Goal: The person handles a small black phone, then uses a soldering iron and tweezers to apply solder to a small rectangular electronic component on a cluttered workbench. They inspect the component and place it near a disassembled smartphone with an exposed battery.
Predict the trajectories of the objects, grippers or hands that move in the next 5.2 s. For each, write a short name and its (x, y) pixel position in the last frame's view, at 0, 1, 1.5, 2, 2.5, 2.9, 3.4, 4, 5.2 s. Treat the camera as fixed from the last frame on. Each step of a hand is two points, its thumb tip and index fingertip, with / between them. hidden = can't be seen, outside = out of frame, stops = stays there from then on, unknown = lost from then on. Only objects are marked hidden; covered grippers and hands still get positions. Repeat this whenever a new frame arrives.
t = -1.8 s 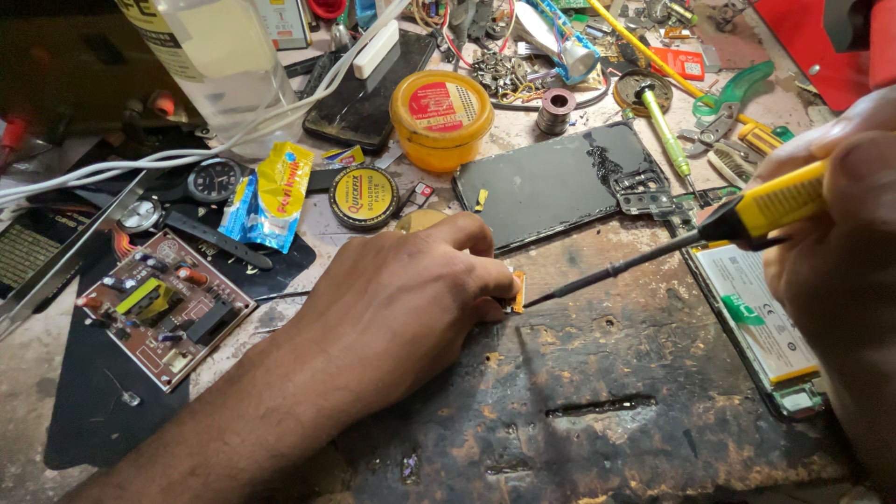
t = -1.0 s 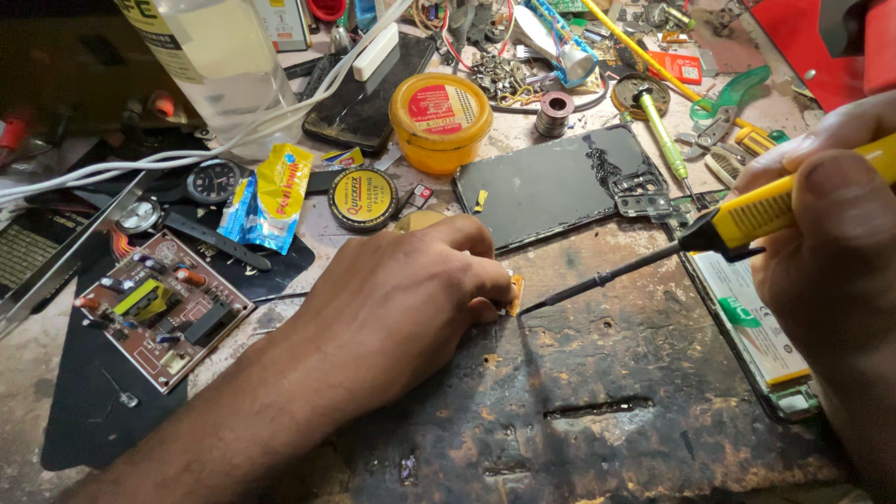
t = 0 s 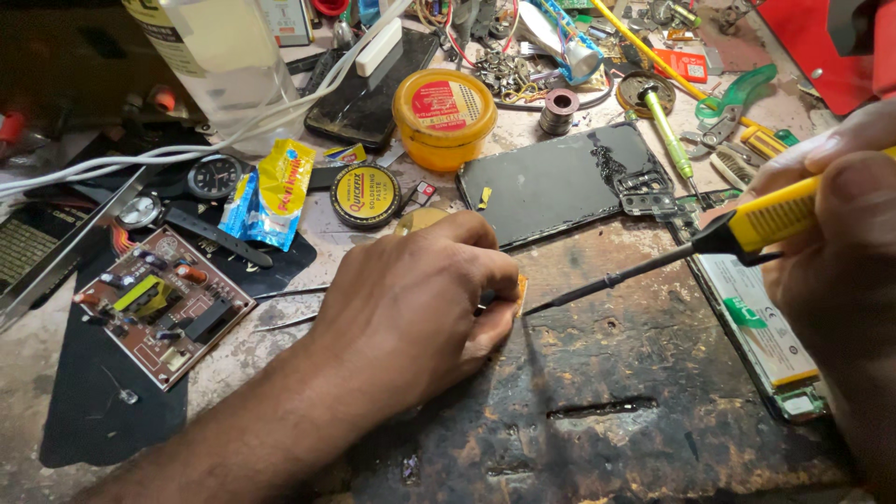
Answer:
right hand: (832, 174)/(802, 195) (839, 165)/(809, 176) (839, 180)/(810, 186) (846, 172)/(819, 178) (834, 167)/(813, 184) (842, 169)/(817, 175) (840, 175)/(818, 178) (841, 177)/(814, 188) (838, 154)/(817, 168)

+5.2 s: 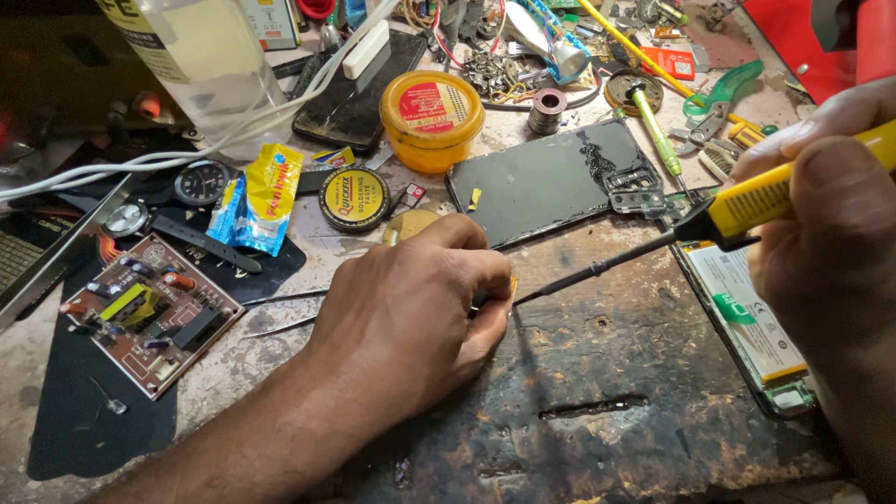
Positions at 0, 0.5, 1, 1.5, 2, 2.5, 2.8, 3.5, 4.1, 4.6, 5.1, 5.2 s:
yellow-handled soldering iron: (700, 223) (696, 219) (697, 215) (696, 213) (697, 201) (702, 199) (702, 202) (734, 189) (759, 173) (763, 179) (742, 203) (739, 206)
left hand: (499, 310)/(493, 302) (503, 308)/(493, 298) (504, 309)/(499, 295) (502, 309)/(498, 295) (504, 309)/(499, 295) (504, 306)/(502, 291) (501, 309)/(499, 297) (505, 318)/(494, 252) (515, 304)/(511, 285) (515, 340)/(507, 301) (490, 328)/(516, 318) (488, 332)/(511, 319)
right hand: (818, 152)/(800, 166) (793, 166)/(780, 187) (817, 156)/(800, 161) (818, 157)/(806, 162) (815, 147)/(790, 167) (822, 146)/(794, 152) (825, 150)/(806, 146) (854, 140)/(812, 155) (860, 132)/(822, 156) (860, 134)/(819, 165) (856, 138)/(817, 175) (857, 137)/(816, 177)

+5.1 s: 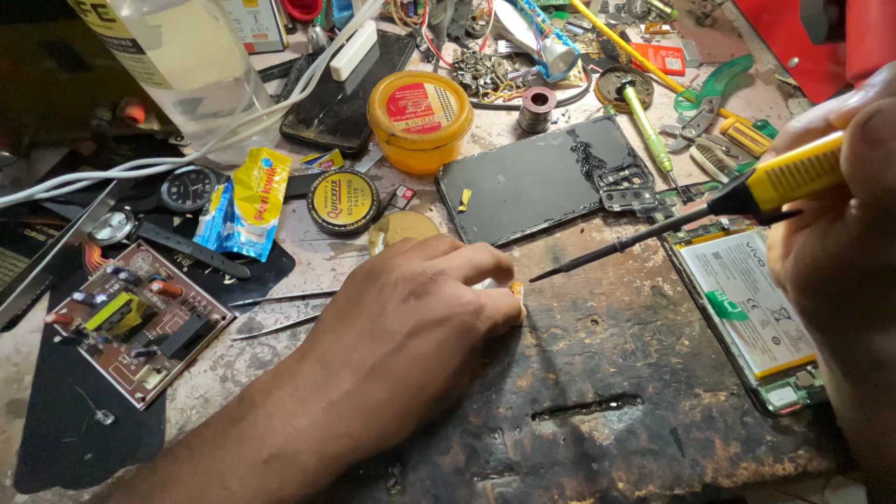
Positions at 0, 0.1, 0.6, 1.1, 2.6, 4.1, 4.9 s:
yellow-handled soldering iron: (734, 197) (730, 200) (728, 185) (740, 180) (759, 187) (701, 201) (701, 199)
small flat battery with orange-taped edge: (500, 290) (504, 289) (501, 287) (485, 280) (510, 315) (496, 289) (495, 291)
left hand: (482, 329)/(508, 318) (480, 333)/(503, 320) (472, 330)/(505, 311) (485, 312)/(511, 294) (489, 332)/(499, 315) stops
right hand: (846, 130)/(808, 168) (847, 128)/(807, 169) (860, 124)/(818, 173) (860, 122)/(819, 177) (855, 135)/(824, 164) (823, 146)/(799, 149) (823, 128)/(791, 153)

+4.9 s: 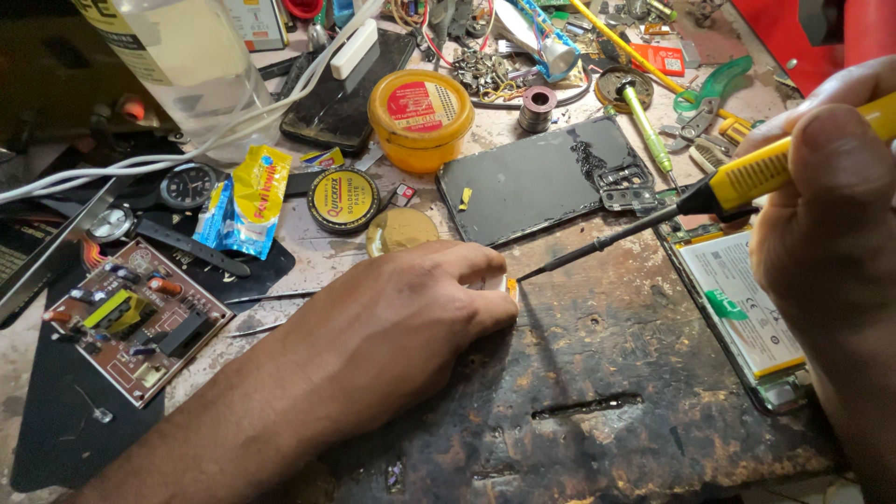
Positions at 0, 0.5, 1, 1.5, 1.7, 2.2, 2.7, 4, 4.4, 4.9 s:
small flat battery with orange-taped edge: (496, 287) (495, 286) (495, 288) (497, 283) (497, 284) (496, 286) (497, 284) (501, 306) stops
left hand: (478, 323)/(503, 315) (472, 324)/(504, 312) (479, 324)/(500, 322) (483, 322)/(510, 311) (483, 321)/(508, 313) (480, 322)/(503, 314) (480, 324)/(499, 313) (474, 310)/(479, 297) (479, 304)/(478, 289) (478, 303)/(477, 288)
right hand: (824, 124)/(791, 151) (835, 145)/(806, 154) (833, 139)/(811, 146) (835, 137)/(815, 140) (834, 140)/(821, 134) (831, 139)/(813, 139) (839, 139)/(817, 144) (837, 130)/(795, 162) (843, 133)/(795, 170) (840, 137)/(790, 174)

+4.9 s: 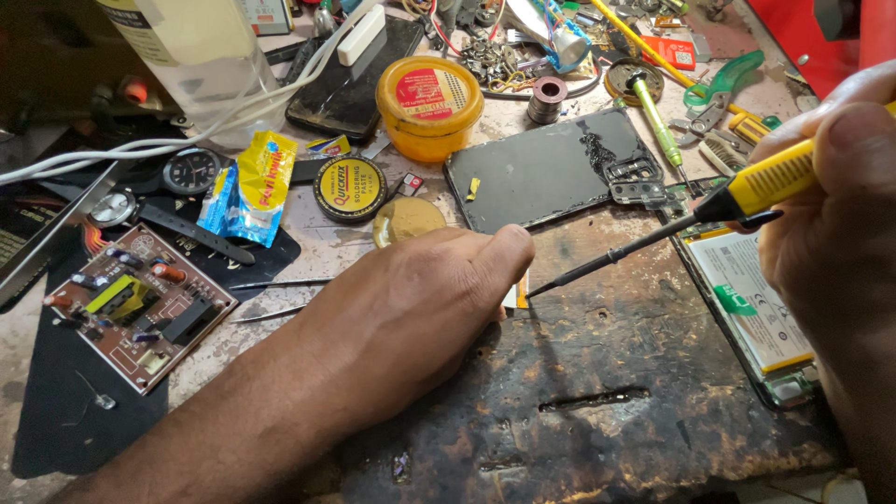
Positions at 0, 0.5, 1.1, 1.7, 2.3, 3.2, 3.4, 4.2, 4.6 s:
small flat battery with orange-taped edge: (512, 294) (513, 299) (507, 274) stops
left hand: (489, 292)/(488, 277) (488, 302)/(507, 291) (482, 314)/(501, 304) (485, 312)/(501, 308) (486, 307)/(505, 301) (496, 313)/(504, 312) (496, 316)/(504, 312) (496, 316)/(501, 316) (489, 316)/(505, 310)
right hand: (856, 130)/(802, 168) (864, 133)/(803, 169) (867, 122)/(807, 169) (883, 122)/(810, 172) (867, 136)/(803, 175) (857, 136)/(804, 161) (862, 144)/(808, 162) (858, 128)/(809, 150) (848, 145)/(807, 160)

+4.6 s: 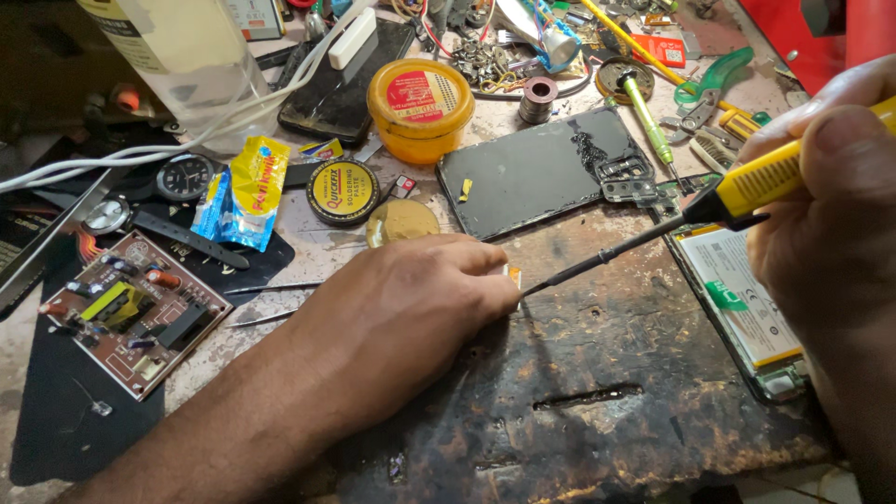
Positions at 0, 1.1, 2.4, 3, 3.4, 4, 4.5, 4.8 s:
yellow-handled soldering iron: (708, 204) (726, 211) (705, 212) (702, 193) (704, 199) (708, 210) (709, 219) (708, 222)
small flat battery with orange-taped edge: (503, 277) (499, 300) stops
left hand: (484, 315)/(500, 310) (489, 316)/(504, 249) (486, 318)/(503, 237) (482, 317)/(495, 234) stops
right hand: (831, 144)/(793, 158) (848, 137)/(802, 147) (834, 150)/(792, 165) (828, 138)/(789, 152) (815, 149)/(780, 158) (797, 154)/(767, 156) (791, 154)/(755, 154) (792, 153)/(752, 151)

